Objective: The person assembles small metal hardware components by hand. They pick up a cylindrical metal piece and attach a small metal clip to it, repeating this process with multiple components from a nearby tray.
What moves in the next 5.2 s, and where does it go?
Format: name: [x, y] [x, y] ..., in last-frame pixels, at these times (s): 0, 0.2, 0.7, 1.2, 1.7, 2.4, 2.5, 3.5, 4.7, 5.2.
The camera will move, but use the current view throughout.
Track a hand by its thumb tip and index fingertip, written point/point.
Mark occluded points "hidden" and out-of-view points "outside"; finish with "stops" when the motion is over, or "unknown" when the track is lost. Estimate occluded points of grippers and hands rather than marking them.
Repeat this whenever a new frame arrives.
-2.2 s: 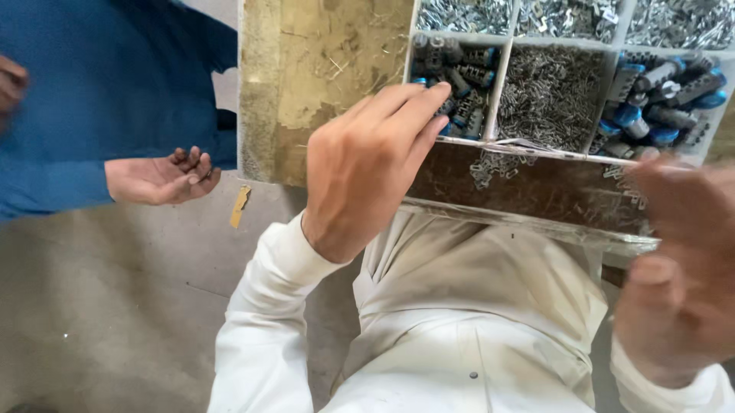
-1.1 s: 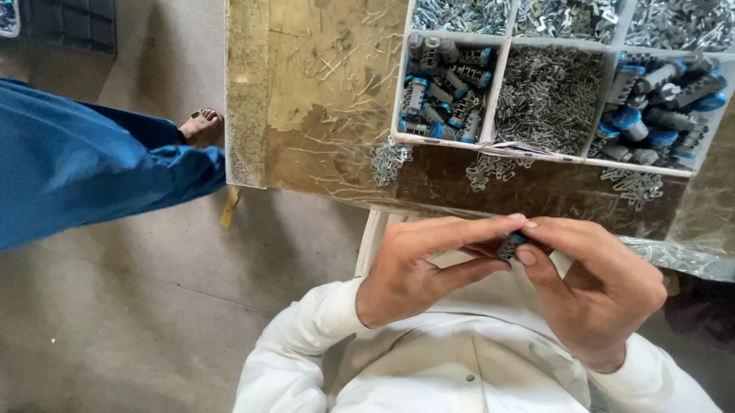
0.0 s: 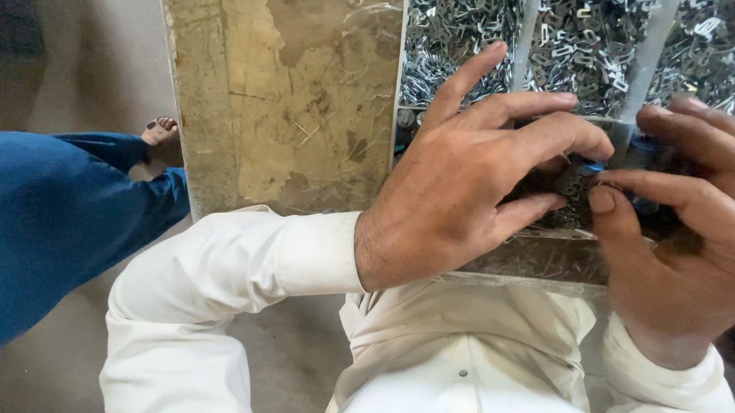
grey lock cylinder with blue cap: [579, 177] [578, 178] [567, 189] [577, 186] [577, 190] [571, 191] [579, 181] [580, 194] [574, 201] [573, 203]
left hand: [556, 208]/[601, 146] [558, 212]/[600, 149] [560, 210]/[624, 158] [556, 217]/[603, 161] [559, 223]/[596, 163] [561, 223]/[595, 160] [562, 217]/[600, 153] [553, 220]/[604, 165] [559, 234]/[602, 167] [564, 235]/[594, 171]
right hand: [593, 195]/[609, 188] [579, 203]/[605, 194] [572, 206]/[601, 202] [574, 209]/[604, 203] [601, 205]/[612, 206] [598, 203]/[606, 199] [590, 202]/[598, 191] [581, 214]/[596, 211] [608, 204]/[617, 210] [595, 209]/[611, 211]

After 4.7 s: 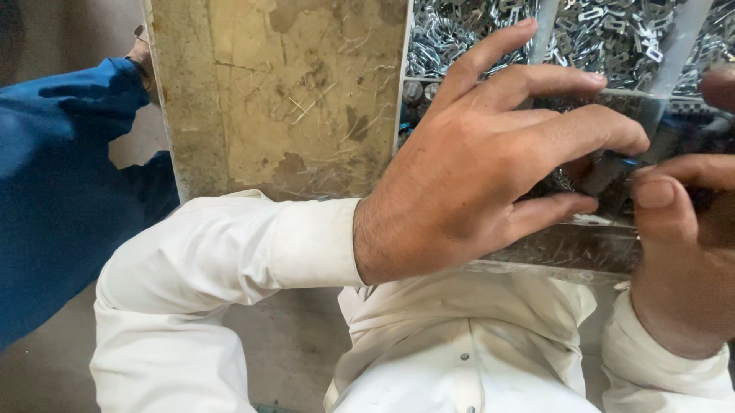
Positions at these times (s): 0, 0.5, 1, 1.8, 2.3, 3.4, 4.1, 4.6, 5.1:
grey lock cylinder with blue cap: [609, 173] [607, 176] [609, 171] [610, 176] [611, 167] [640, 152] [529, 389] [519, 366] [513, 359]
left hand: [586, 210]/[647, 134] [591, 212]/[636, 139] [586, 209]/[642, 136] [590, 212]/[640, 137] [592, 205]/[643, 127] [614, 189]/[682, 111] outside/[532, 371] [511, 390]/[522, 350] [510, 383]/[519, 342]
right hand: [633, 178]/[641, 185] [618, 184]/[636, 186] [629, 185]/[638, 185] [635, 182]/[638, 187] [642, 179]/[638, 186] [633, 184]/[630, 176] outside outside [681, 279]/[699, 272]

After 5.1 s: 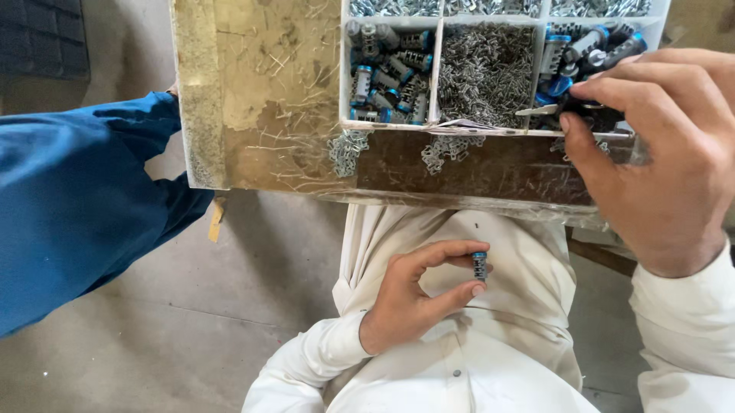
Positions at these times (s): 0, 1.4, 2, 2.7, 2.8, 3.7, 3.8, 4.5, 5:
grey lock cylinder with blue cap: [479, 265] [370, 208] [374, 211] [425, 230] [431, 231] [466, 238] [464, 238] [468, 241] [455, 240]
key with black head: [565, 108] [571, 122] stops
small flat metal clip: hidden hidden [398, 191] [435, 228] [442, 230] hidden hidden hidden hidden
left hand: [479, 290]/[483, 247] [378, 225]/[366, 190] [382, 229]/[370, 191] [427, 252]/[420, 209] [432, 253]/[428, 208] [462, 263]/[465, 214] [464, 263]/[467, 215] [464, 266]/[467, 220] [455, 265]/[456, 218]
right hand: [595, 135]/[595, 107] [398, 197]/[382, 165] [413, 207]/[406, 188] [443, 233]/[449, 221] [453, 237]/[460, 224] [479, 240]/[488, 229] [479, 241]/[487, 230] [484, 239]/[489, 223] [465, 242]/[474, 221]

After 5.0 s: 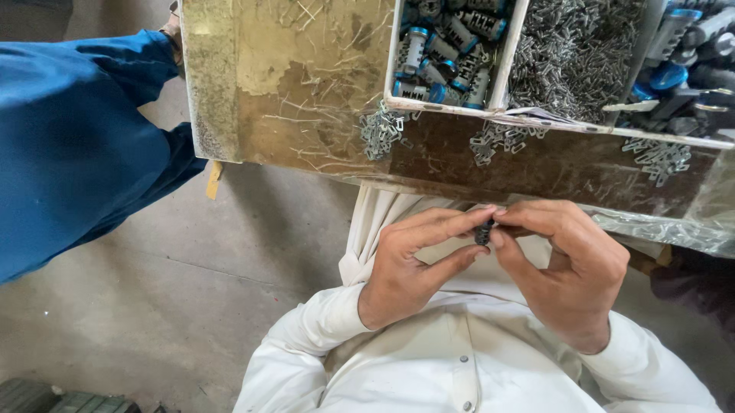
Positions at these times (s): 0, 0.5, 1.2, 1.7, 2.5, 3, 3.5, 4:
grey lock cylinder with blue cap: [483, 231] [480, 224] [497, 225] [500, 226] [509, 221] [516, 224] [506, 227] [408, 200]
left hand: [481, 257]/[488, 206] [476, 252]/[483, 201] [494, 252]/[495, 202] [494, 253]/[502, 201] [505, 251]/[510, 199] [510, 254]/[513, 201] [501, 256]/[507, 206] [419, 225]/[407, 178]
right hand: [494, 233]/[508, 211] [517, 210]/[520, 190] [514, 238]/[527, 216] [515, 229]/[523, 215] [566, 215]/[582, 201] [535, 229]/[549, 217] [522, 236]/[531, 219] [442, 192]/[416, 152]

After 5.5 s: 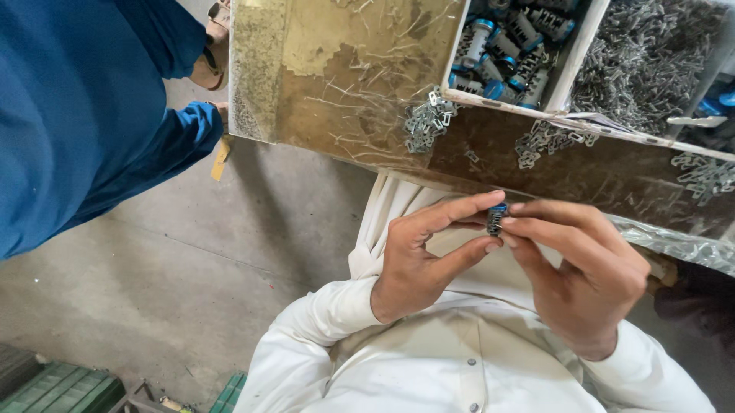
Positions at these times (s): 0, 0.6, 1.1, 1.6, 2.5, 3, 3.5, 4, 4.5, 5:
grey lock cylinder with blue cap: [496, 219] [448, 197] [516, 227] [504, 219] [503, 220] [521, 228] [528, 237] [522, 249] [534, 247] [536, 249]
key with black head: [717, 124] [717, 124] [717, 124] [717, 124] [717, 124] [717, 124] [717, 124] [717, 124] [601, 257] [584, 255]
left hand: [493, 246]/[495, 194] [456, 221]/[448, 173] [510, 255]/[516, 200] [503, 248]/[504, 192] [501, 247]/[502, 194] [516, 255]/[525, 202] [514, 255]/[528, 218] [511, 254]/[520, 234] [518, 246]/[533, 234] [534, 267]/[542, 240]
right hand: [513, 231]/[523, 217] [495, 206]/[489, 172] [538, 244]/[551, 231] [556, 215]/[554, 192] [551, 204]/[560, 188] [536, 243]/[547, 230] [541, 242]/[557, 219] [718, 185]/outside [600, 260]/[622, 242] [568, 255]/[576, 234]

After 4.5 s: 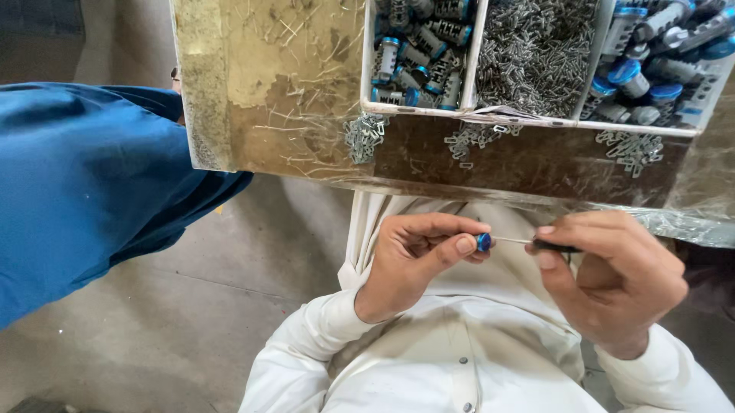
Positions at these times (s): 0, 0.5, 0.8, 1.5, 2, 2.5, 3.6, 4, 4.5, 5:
grey lock cylinder with blue cap: [482, 242] [482, 244] [466, 252] hidden hidden hidden hidden hidden hidden hidden
key with black head: [537, 244] [523, 244] [496, 248] hidden hidden hidden hidden hidden hidden hidden
grey lock cylinder with blue cap: hidden hidden hidden [394, 58] [438, 188] [465, 173] [537, 14] [536, 18] [540, 17] [536, 11]
left hand: [466, 243]/[481, 230] [482, 261]/[487, 235] [472, 265]/[461, 226] [432, 214]/[435, 186] [439, 220]/[421, 147] [472, 202]/[474, 127] [521, 50]/outside [522, 52]/outside [523, 57]/outside [523, 51]/outside
right hand: [544, 247]/[559, 228] [515, 246]/[516, 225] [493, 274]/[480, 243] [397, 62]/[400, 37] [452, 176]/[465, 153] [523, 123]/[553, 74] [569, 86]/[584, 65] [563, 79]/[578, 61] [570, 55]/[582, 49] [571, 77]/[581, 59]

